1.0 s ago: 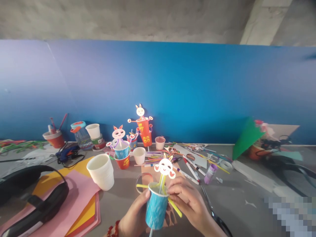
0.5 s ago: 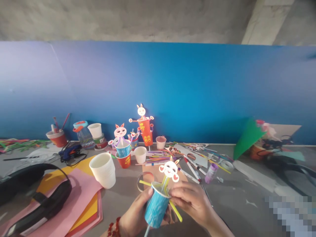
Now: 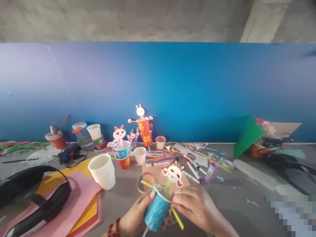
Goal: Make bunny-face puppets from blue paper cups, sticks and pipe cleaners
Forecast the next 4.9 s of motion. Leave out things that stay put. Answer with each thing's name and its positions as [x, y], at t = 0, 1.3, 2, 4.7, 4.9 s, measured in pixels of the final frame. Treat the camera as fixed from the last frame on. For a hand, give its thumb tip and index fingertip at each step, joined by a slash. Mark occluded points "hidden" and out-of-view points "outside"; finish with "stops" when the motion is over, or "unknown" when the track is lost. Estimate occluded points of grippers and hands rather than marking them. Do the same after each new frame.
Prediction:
blue paper cup bunny puppet: [157, 209] [157, 204] [149, 199] [126, 191] [124, 193]
white paper scrap with cut-out holes: hidden hidden hidden [215, 137] [210, 147]
left hand: [156, 190]/[169, 200] [157, 201]/[155, 181] [160, 204]/[152, 183] [127, 196]/[123, 187] [125, 197]/[119, 187]
right hand: [172, 204]/[168, 206] [178, 196]/[171, 196] [153, 195]/[155, 207] [221, 133]/[220, 136] unknown

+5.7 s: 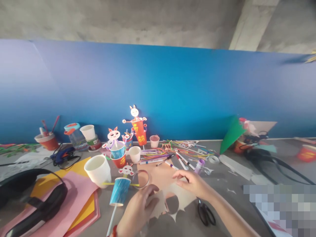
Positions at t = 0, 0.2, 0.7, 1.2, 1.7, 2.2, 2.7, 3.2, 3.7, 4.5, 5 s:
white paper scrap with cut-out holes: [169, 199] [167, 193] [162, 187] [164, 183] [161, 183] [158, 181] stops
left hand: [154, 199]/[159, 193] [147, 196]/[154, 190] [165, 225]/[169, 198] [171, 225]/[171, 196] [167, 223]/[172, 196] [165, 214]/[171, 196] [169, 222]/[170, 197] [172, 222]/[169, 197] [171, 220]/[167, 198] [171, 219]/[167, 197] [170, 208]/[165, 194]
right hand: [178, 182]/[173, 179] [177, 181]/[170, 174] [177, 185]/[168, 178] [192, 184]/[193, 189] [191, 188]/[193, 193] [179, 194]/[169, 187] [176, 191]/[169, 188] [163, 166]/[158, 161] [144, 169]/[145, 169] [167, 161]/[167, 156] [170, 160]/[169, 158]

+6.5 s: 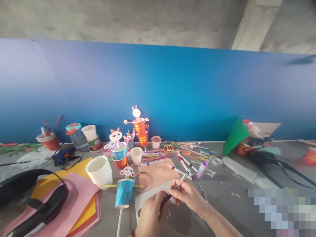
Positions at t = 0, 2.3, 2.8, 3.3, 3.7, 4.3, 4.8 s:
white paper scrap with cut-out holes: [153, 195] [153, 195] [153, 195] [153, 195] [159, 195] [158, 196] [169, 194]
black and white marker pen: [177, 185] [282, 160] [220, 164] [222, 192] [189, 199] [180, 193] [192, 184]
small clear tape roll: [216, 162] [216, 162] [216, 161] [202, 173] [178, 193] [170, 183] [180, 173]
left hand: [167, 201]/[171, 204] [161, 190]/[163, 197] [156, 184]/[163, 183] [157, 221]/[165, 222] [173, 229]/[174, 225] [147, 236]/[157, 211] [151, 228]/[165, 214]
right hand: [168, 189]/[172, 194] [251, 151]/[243, 150] [216, 162]/[217, 163] [210, 182]/[211, 180] [187, 198]/[181, 197] [175, 190]/[174, 188] [182, 181]/[184, 178]

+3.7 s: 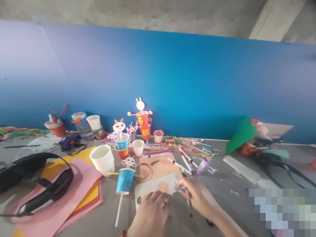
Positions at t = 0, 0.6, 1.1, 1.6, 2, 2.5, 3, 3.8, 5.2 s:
white paper scrap with cut-out holes: [158, 186] [157, 186] [167, 185] [176, 187] stops
black and white marker pen: [187, 192] [178, 185] [191, 178] [165, 193] [163, 193] [165, 193] [166, 195] [166, 197] [164, 189]
small clear tape roll: [177, 185] [169, 176] [180, 167] [156, 192] [156, 193] [156, 193] [156, 195] stops
left hand: [169, 217]/[170, 213] [144, 220]/[154, 200] [149, 214]/[162, 203] [146, 221]/[155, 207] [145, 221]/[154, 206] [150, 213]/[151, 195] [154, 200]/[155, 180] [152, 201]/[155, 180] [149, 203]/[152, 178]
right hand: [185, 191]/[179, 190] [174, 182]/[173, 180] [182, 174]/[183, 172] [166, 195]/[159, 192] [161, 200]/[155, 190] [164, 201]/[156, 188] [164, 202]/[157, 189] [164, 204]/[156, 189] [160, 191]/[161, 195]

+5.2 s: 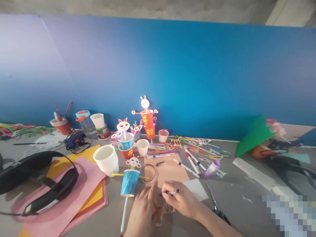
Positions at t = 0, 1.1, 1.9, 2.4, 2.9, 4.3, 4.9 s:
black and white marker pen: [170, 193] [180, 179] [184, 195] [183, 196] [184, 196] [178, 187] [169, 189]
small clear tape roll: [159, 198] [161, 197] [168, 194] [167, 195] [167, 193] [166, 195] [164, 196]
left hand: [154, 205]/[158, 180] [155, 205]/[158, 182] [160, 201]/[164, 179] [160, 201]/[163, 179] [160, 201]/[163, 179] [159, 202]/[163, 179] [159, 204]/[164, 181]
right hand: [166, 194]/[168, 199] [172, 179]/[172, 185] [181, 195]/[172, 189] [180, 195]/[173, 190] [181, 196]/[173, 189] [174, 190]/[175, 193] [170, 191]/[170, 193]

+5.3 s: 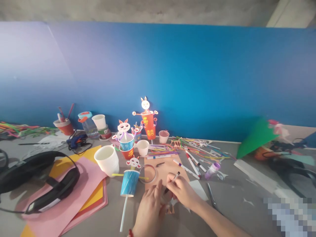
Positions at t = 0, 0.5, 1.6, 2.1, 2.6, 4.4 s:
white paper scrap with cut-out holes: [182, 194] [182, 194] [181, 195] [180, 194] [180, 192] [175, 186]
black and white marker pen: [172, 182] [185, 196] [231, 170] [228, 173] [199, 173] hidden
small clear tape roll: [166, 196] [168, 195] [225, 165] [222, 170] hidden [223, 169]
left hand: [159, 206]/[163, 181] [160, 202]/[162, 180] [162, 205]/[165, 183] [164, 203]/[165, 184] [164, 202]/[165, 183] [169, 196]/[168, 191]
right hand: [169, 182]/[171, 189] [181, 195]/[171, 186] [223, 167]/[225, 164] [223, 170]/[221, 166] [202, 173]/[192, 167] unknown

